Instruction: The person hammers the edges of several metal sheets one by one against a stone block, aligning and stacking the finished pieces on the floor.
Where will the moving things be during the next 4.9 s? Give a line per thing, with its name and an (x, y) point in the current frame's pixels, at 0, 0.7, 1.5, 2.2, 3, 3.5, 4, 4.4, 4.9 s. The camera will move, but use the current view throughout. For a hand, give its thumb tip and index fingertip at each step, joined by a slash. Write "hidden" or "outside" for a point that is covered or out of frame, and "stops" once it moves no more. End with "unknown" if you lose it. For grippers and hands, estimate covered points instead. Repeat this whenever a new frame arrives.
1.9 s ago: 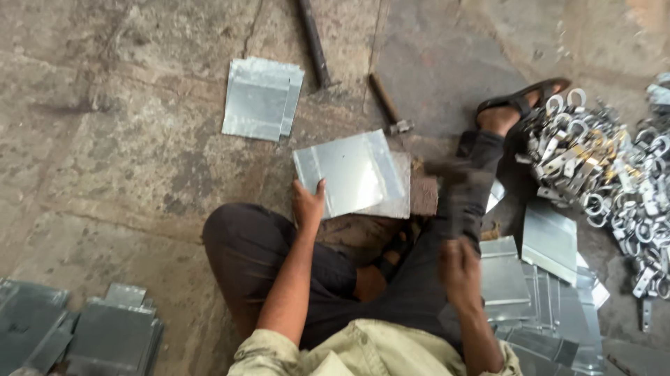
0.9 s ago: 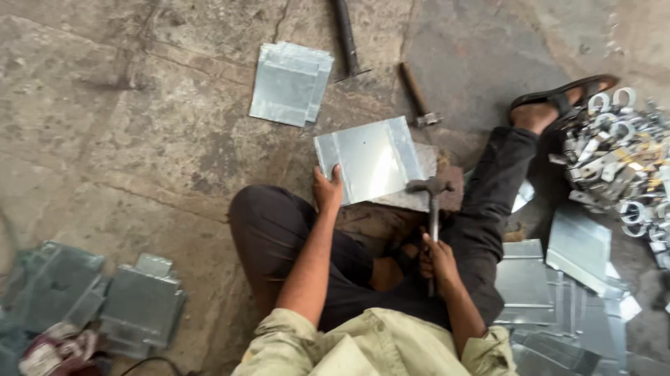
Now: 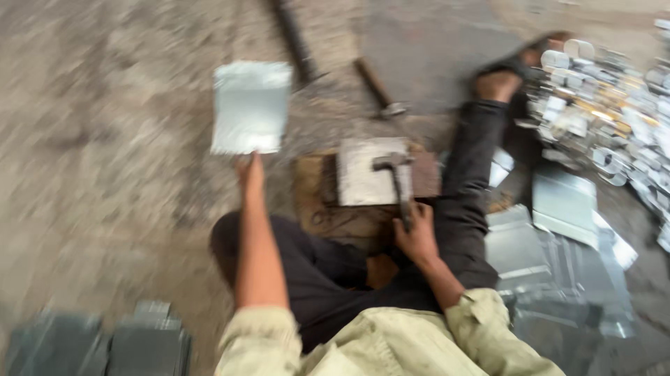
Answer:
galvanized metal sheet: (249, 113) (237, 107) stops
metal-handled hammer: (400, 188) (420, 185) stops
galvanized metal sheet with ridges: (513, 251) (513, 251) (498, 240) (493, 255) (488, 254) (491, 257) (495, 255) (496, 257) (517, 240)
left hand: (254, 145)/(234, 148) (314, 198)/(308, 189) (256, 181)/(251, 182) (260, 278)/(258, 285) (261, 272)/(260, 278) (261, 263)/(260, 268) (264, 250)/(263, 254) (268, 247)/(267, 251) (220, 227)/(221, 230)
right hand: (397, 219)/(409, 198) (504, 250)/(546, 239) (479, 252)/(491, 260) (473, 251)/(480, 253) (473, 252)/(478, 254) (476, 253)/(481, 255) (481, 257)/(488, 259) (483, 259)/(491, 263) (520, 253)/(525, 259)

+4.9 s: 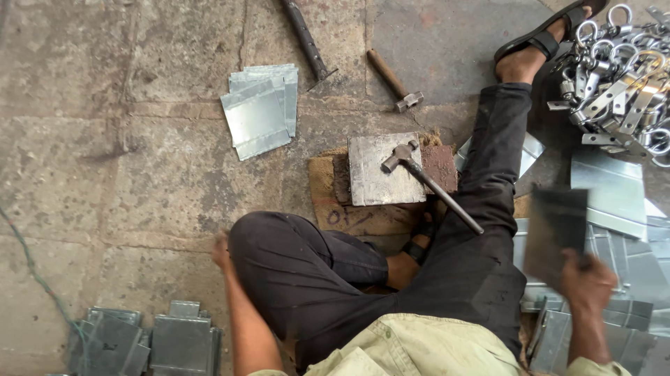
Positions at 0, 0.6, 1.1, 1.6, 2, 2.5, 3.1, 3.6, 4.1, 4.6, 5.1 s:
metal-handled hammer: (433, 187) (433, 187) (429, 204) (450, 215) (446, 206) (453, 203) (462, 195) (453, 198) (449, 201) (450, 189) (444, 194)
galvanized metal sheet with ridges: (557, 238) (374, 191) (356, 184) (365, 165) (364, 160) (389, 179) (379, 192) (383, 183) (381, 187) (376, 175) (362, 181)
left hand: (255, 238)/(256, 241) (340, 195)/(345, 195) (330, 184)/(322, 186) (383, 211)/(368, 170) (353, 201)/(371, 177) (358, 183)/(362, 173) (325, 163)/(312, 160) (318, 146)/(308, 151) (322, 158)/(316, 162) (315, 145)/(312, 144) (321, 174)/(312, 173)
right hand: (570, 250)/(577, 257) (401, 193)/(408, 194) (429, 216)/(428, 214) (444, 227)/(446, 225) (442, 219)/(444, 216) (446, 216)/(449, 213) (446, 211)/(459, 205) (444, 206)/(457, 194) (444, 214)/(456, 200) (440, 181)/(453, 166) (441, 216)/(456, 188)

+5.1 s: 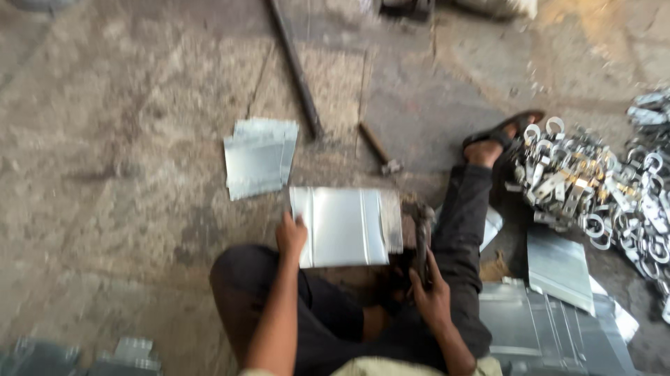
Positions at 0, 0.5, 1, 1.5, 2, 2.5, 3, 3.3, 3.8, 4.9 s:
metal-handled hammer: (422, 254) (389, 245) (395, 249) (534, 319) (552, 270) (457, 211) (406, 226) (580, 275) (480, 207) (416, 212)
galvanized metal sheet with ridges: (338, 227) (337, 199) (336, 191) (335, 191) (339, 192) (339, 192) (340, 197) (340, 200) stops
left hand: (301, 213)/(291, 210) (312, 197)/(288, 189) (313, 187)/(291, 181) (312, 186)/(288, 176) (312, 187)/(290, 176) (312, 187)/(291, 178) (312, 188)/(292, 178) (312, 190)/(292, 181) (310, 191)/(293, 182) (321, 202)/(292, 183)
right hand: (410, 273)/(425, 249) (390, 261)/(393, 274) (401, 267)/(399, 282) (480, 275)/(466, 266) (536, 280)/(504, 263) (463, 247)/(448, 257) (417, 248)/(412, 260) (555, 279)/(522, 254) (473, 245)/(461, 246) (420, 219)/(417, 237)

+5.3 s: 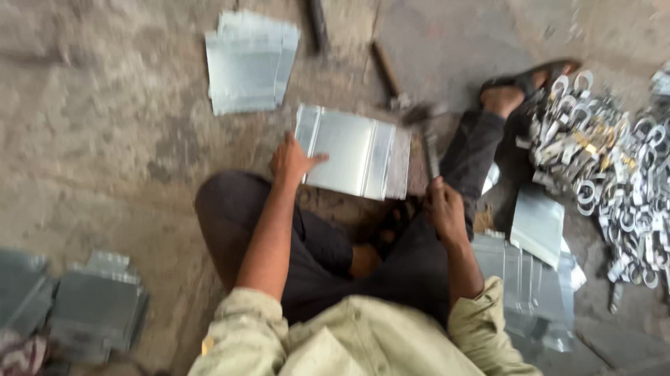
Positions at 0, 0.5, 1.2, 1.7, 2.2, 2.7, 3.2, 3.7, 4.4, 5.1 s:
metal-handled hammer: (431, 155) (506, 149) (593, 196) (518, 168) (429, 194) (454, 203) (589, 288) (507, 204) (442, 206) (444, 209)
galvanized metal sheet with ridges: (343, 151) (344, 151) (344, 144) (343, 145) (345, 155) (344, 148) (348, 150) (349, 144) (362, 158) (351, 133)
left hand: (328, 158)/(285, 129) (326, 155)/(286, 130) (328, 152)/(286, 127) (328, 150)/(285, 125) (328, 158)/(288, 136) (327, 152)/(287, 131) (331, 154)/(293, 135) (332, 150)/(291, 129) (324, 159)/(310, 168) (318, 132)/(308, 135)
right hand: (438, 181)/(429, 202) (495, 188)/(468, 200) (539, 220)/(508, 212) (493, 205)/(475, 214) (429, 225)/(422, 234) (437, 236)/(430, 228) (520, 270)/(495, 248) (500, 242)/(475, 246) (451, 230)/(429, 241) (443, 221)/(426, 236)

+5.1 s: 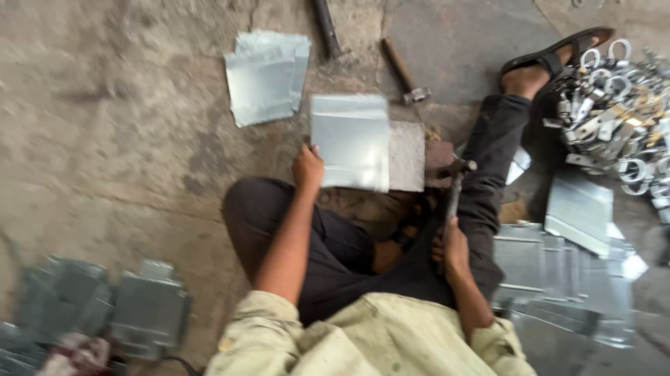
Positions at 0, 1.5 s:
metal-handled hammer: (452, 205) (448, 186)
galvanized metal sheet with ridges: (350, 142) (358, 129)
left hand: (318, 146)/(309, 150) (337, 157)/(305, 143)
right hand: (453, 217)/(439, 235) (440, 204)/(439, 209)

